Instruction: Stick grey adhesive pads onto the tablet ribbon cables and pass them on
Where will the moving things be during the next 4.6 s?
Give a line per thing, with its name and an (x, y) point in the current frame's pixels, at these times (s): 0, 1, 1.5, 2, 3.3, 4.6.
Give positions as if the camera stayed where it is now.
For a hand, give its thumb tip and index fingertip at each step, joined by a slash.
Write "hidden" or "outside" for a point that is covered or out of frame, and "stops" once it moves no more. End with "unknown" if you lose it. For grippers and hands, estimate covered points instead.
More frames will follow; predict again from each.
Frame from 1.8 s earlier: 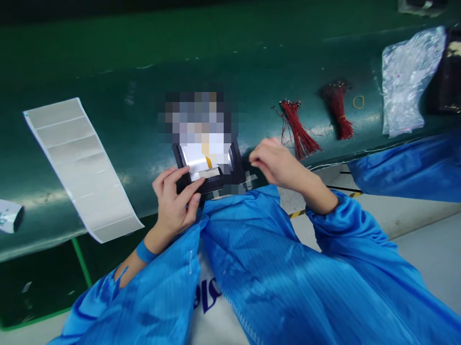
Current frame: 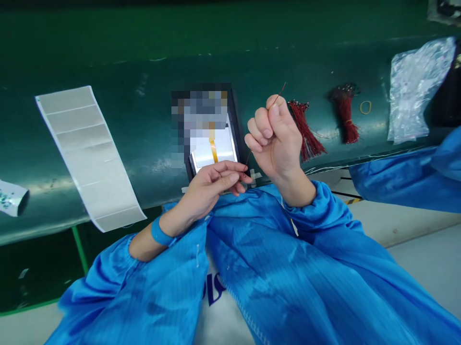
thin red wire: (276, 100) (223, 171) (224, 171) (229, 172) hidden hidden
left hand: (243, 177)/(246, 170) (211, 174)/(207, 157) (213, 184)/(218, 178) (214, 183)/(226, 173) (195, 92)/(177, 102) (109, 107)/(111, 120)
right hand: (271, 91)/(269, 111) (235, 172)/(236, 176) (234, 171)/(234, 176) (235, 172)/(233, 176) (234, 169)/(232, 171) (236, 171)/(235, 174)

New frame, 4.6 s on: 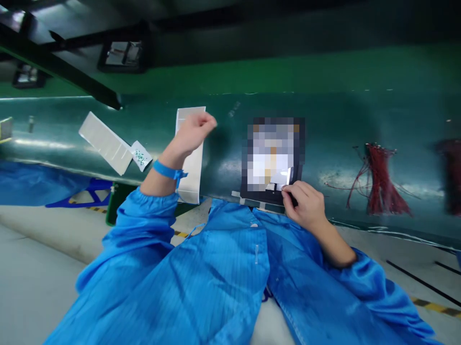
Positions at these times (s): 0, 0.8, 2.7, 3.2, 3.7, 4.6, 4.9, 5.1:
open tablet in black tray: (273, 161) (273, 161) (322, 65) (357, 42) stops
open tablet in black tray: (122, 54) (122, 54) (122, 54) (122, 54) (141, 41) (246, 91) (283, 144) (276, 150)
small white paper with green bits: (140, 155) (141, 156) (162, 113) stops
left hand: (213, 120)/(209, 128) (147, 167)/(147, 168) (201, 172)/(199, 147) (136, 83)/(135, 74) (172, 66)/(164, 58) (210, 145)/(208, 130) (197, 162)/(195, 150) (236, 158)/(236, 143)
right hand: (286, 193)/(283, 195) (286, 192)/(284, 195) (316, 107)/(318, 102) (238, 123)/(233, 116) (233, 127)/(229, 122) (276, 89)/(283, 89) (303, 103)/(301, 109) (275, 105)/(282, 107)

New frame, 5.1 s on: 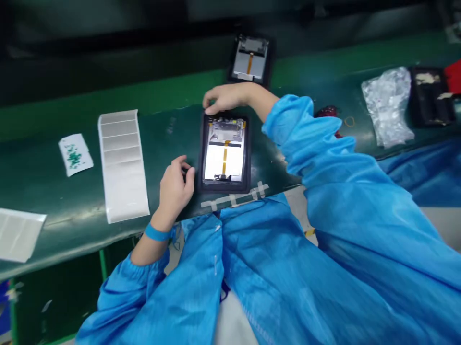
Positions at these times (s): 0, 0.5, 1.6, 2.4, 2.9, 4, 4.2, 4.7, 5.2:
sheet of grey adhesive pads: (123, 166) (124, 164) (142, 168) (162, 177) (164, 180) (148, 161) stops
grey adhesive pad: hidden hidden hidden hidden hidden (236, 175) (235, 183) (229, 180) (227, 181)
left hand: (192, 171)/(186, 158) (141, 192)/(102, 189) (155, 205)/(130, 184) (145, 200)/(149, 206) (145, 200)/(148, 209) (212, 190)/(208, 184) (215, 194)/(210, 185) (216, 192)/(212, 184) (223, 194)/(229, 181)
right hand: (208, 115)/(215, 115) (252, 151)/(248, 152) (174, 191)/(172, 186) (179, 191)/(169, 190) (185, 195)/(170, 194) (240, 173)/(244, 176) (237, 178)/(239, 181) (235, 177)/(234, 181) (236, 178)/(235, 181)

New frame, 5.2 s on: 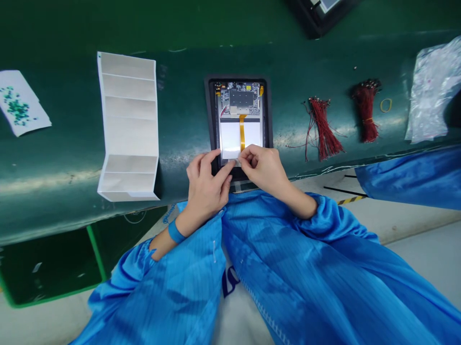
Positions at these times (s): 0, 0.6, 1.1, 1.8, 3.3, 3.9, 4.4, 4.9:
open tablet in black tray: (239, 127) (239, 127) (239, 127) (239, 127) (239, 127) (239, 127) (239, 127) (245, 91)
grey adhesive pad: (233, 163) (237, 163) (239, 162) (239, 162) (239, 162) (239, 162) (239, 162) (237, 128)
left hand: (226, 177)/(234, 162) (240, 179)/(244, 161) (224, 184)/(234, 167) (237, 170)/(242, 164) (210, 90)/(205, 91) (239, 91)/(224, 85) (149, 53)/(135, 62) (35, 116)/(35, 122)
right hand: (242, 161)/(242, 164) (254, 157)/(254, 154) (290, 152)/(276, 148) (259, 161)/(256, 165) (272, 138)/(265, 131) (274, 138)/(264, 133) (275, 147)/(269, 143) (237, 143)/(232, 147)

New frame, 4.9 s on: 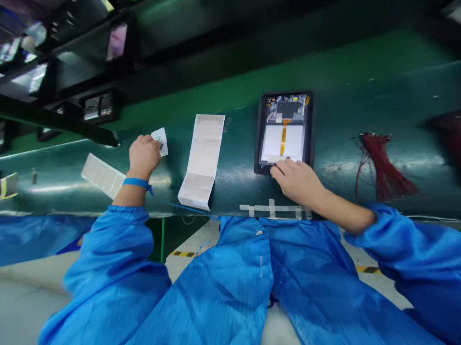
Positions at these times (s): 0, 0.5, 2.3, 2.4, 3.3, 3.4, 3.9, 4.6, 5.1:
open tablet in black tray: (285, 132) (366, 24) stops
open tablet in black tray: (99, 106) (99, 106) (269, 146) (267, 148) (266, 154) (266, 154) (266, 154) (266, 154) (272, 149)
sheet of grey adhesive pads: (202, 162) (202, 162) (202, 162) (198, 171) (202, 171) (201, 170) (204, 173) (219, 168) (217, 166)
grey adhesive pad: hidden hidden hidden hidden hidden hidden hidden (253, 181) (284, 168)
left hand: (163, 149)/(161, 151) (187, 179)/(179, 175) unknown
right hand: (275, 171)/(271, 174) (245, 119)/(242, 114) (288, 111)/(277, 103) (286, 115)/(277, 108) (228, 193)/(224, 181) (229, 190)/(224, 180) (222, 187)/(219, 185) (264, 180)/(265, 181) (291, 171)/(297, 172)

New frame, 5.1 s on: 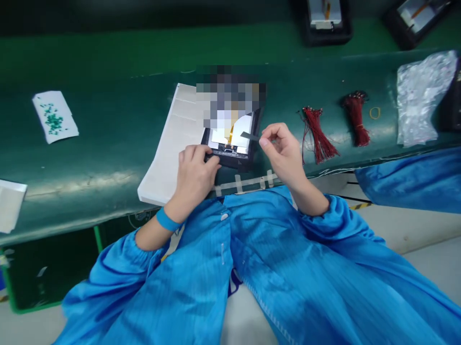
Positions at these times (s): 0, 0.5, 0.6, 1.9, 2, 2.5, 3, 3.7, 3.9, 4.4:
grey adhesive pad: (250, 137) (252, 151) (250, 152) (240, 154) (239, 154) (247, 153) stops
left hand: (219, 163)/(220, 163) (220, 164)/(206, 144) (225, 167)/(212, 147) (240, 172)/(243, 155) (240, 173)/(241, 155) (237, 178)/(243, 157) (242, 178)/(238, 161) (264, 154)/(250, 167) (259, 157)/(252, 163) (240, 162)/(240, 157)
right hand: (257, 139)/(261, 143) (259, 145)/(263, 151) (257, 146)/(262, 151) (250, 152)/(250, 154) (251, 152)/(250, 152) (271, 161)/(258, 159) (293, 112)/(298, 116) (253, 158)/(249, 160) (258, 151)/(254, 156) (263, 155)/(263, 158)

